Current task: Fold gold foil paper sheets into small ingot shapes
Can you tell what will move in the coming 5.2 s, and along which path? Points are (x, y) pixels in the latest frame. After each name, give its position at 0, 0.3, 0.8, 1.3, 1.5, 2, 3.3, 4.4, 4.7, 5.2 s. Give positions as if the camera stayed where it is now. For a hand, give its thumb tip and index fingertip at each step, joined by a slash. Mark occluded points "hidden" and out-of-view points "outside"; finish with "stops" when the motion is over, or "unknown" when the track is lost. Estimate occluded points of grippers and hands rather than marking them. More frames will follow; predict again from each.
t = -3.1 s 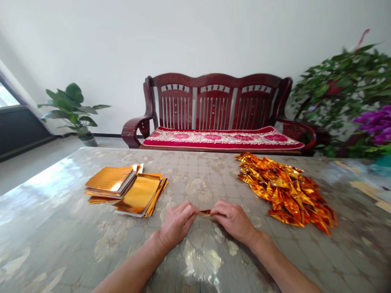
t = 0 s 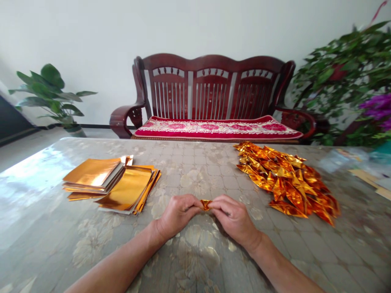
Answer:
left hand: (201, 206)/(203, 210) (202, 207)/(204, 211) (199, 204)/(202, 204) (197, 203)/(200, 204) (197, 203)/(200, 205) (195, 202)/(198, 201) (198, 205)/(196, 207) (194, 200)/(195, 206) (192, 200)/(195, 205) (197, 199)/(196, 201)

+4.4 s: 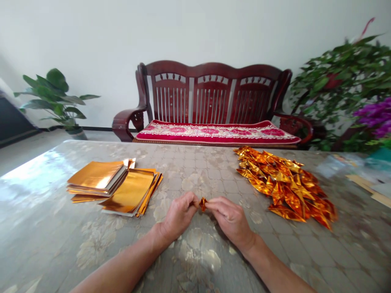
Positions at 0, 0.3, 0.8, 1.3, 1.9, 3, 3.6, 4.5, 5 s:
folded gold foil paper ingot: (203, 204) (203, 204) (203, 208) (201, 205) (200, 202) (206, 199) (206, 200) (206, 195) (206, 195)
left hand: (195, 203)/(196, 209) (194, 203)/(196, 208) (198, 202)/(197, 204) (193, 203)/(199, 199) (194, 196)/(199, 195) (202, 193)/(204, 192) (203, 197)/(204, 195) (203, 190)/(199, 180) (204, 193)/(202, 182)
right hand: (210, 208)/(203, 206) (210, 206)/(208, 210) (210, 205)/(210, 207) (209, 205)/(204, 196) (207, 197)/(201, 198) (211, 193)/(207, 196) (213, 195)/(210, 201) (207, 193)/(206, 187) (209, 195)/(208, 185)

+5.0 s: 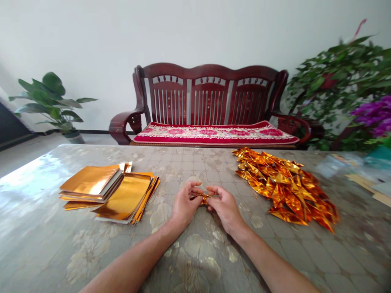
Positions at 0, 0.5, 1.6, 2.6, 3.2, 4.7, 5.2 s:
left hand: (203, 198)/(200, 185) (203, 197)/(200, 184) (203, 188)/(197, 180) (191, 195)/(200, 193) (194, 197)/(199, 198) (199, 197)/(204, 197) (200, 197)/(205, 198)
right hand: (207, 199)/(207, 188) (205, 199)/(204, 189) (209, 196)/(204, 193) (213, 196)/(210, 196) (211, 200)/(206, 198) stops

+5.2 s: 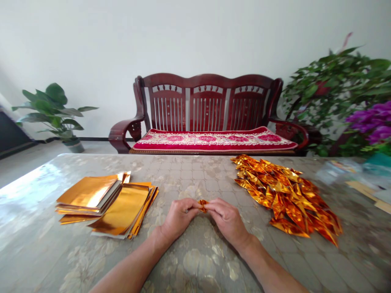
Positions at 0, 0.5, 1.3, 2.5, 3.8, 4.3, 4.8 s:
left hand: (198, 208)/(204, 210) (198, 209)/(202, 213) (192, 205)/(197, 206) (194, 204)/(203, 200) (192, 204)/(196, 206) (193, 203)/(195, 207) (191, 202)/(196, 204)
right hand: (210, 208)/(202, 208) (207, 209)/(200, 210) (213, 206)/(203, 203) (217, 202)/(209, 202) (216, 205)/(207, 205) stops

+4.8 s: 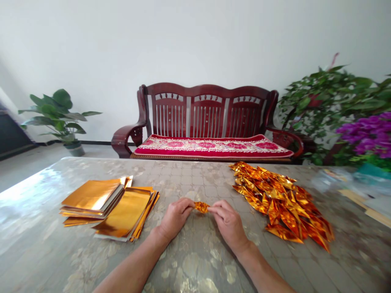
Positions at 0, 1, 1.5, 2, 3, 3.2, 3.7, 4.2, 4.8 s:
folded gold foil paper ingot: (201, 208) (201, 211) (200, 210) (199, 206) (262, 183) (269, 179) hidden hidden hidden
left hand: (191, 206)/(196, 209) (196, 213)/(202, 215) (196, 214)/(199, 216) (193, 206)/(197, 209) (195, 210)/(198, 212) (194, 210)/(198, 212) (194, 210)/(198, 213) (185, 204)/(190, 203) (139, 201)/(144, 200)
right hand: (215, 209)/(206, 209) (208, 212)/(201, 212) (207, 212)/(200, 214) (210, 211)/(201, 211) (266, 182)/(260, 179) (277, 179)/(270, 176) (278, 179)/(269, 176) (217, 202)/(209, 205) (215, 204)/(209, 206)

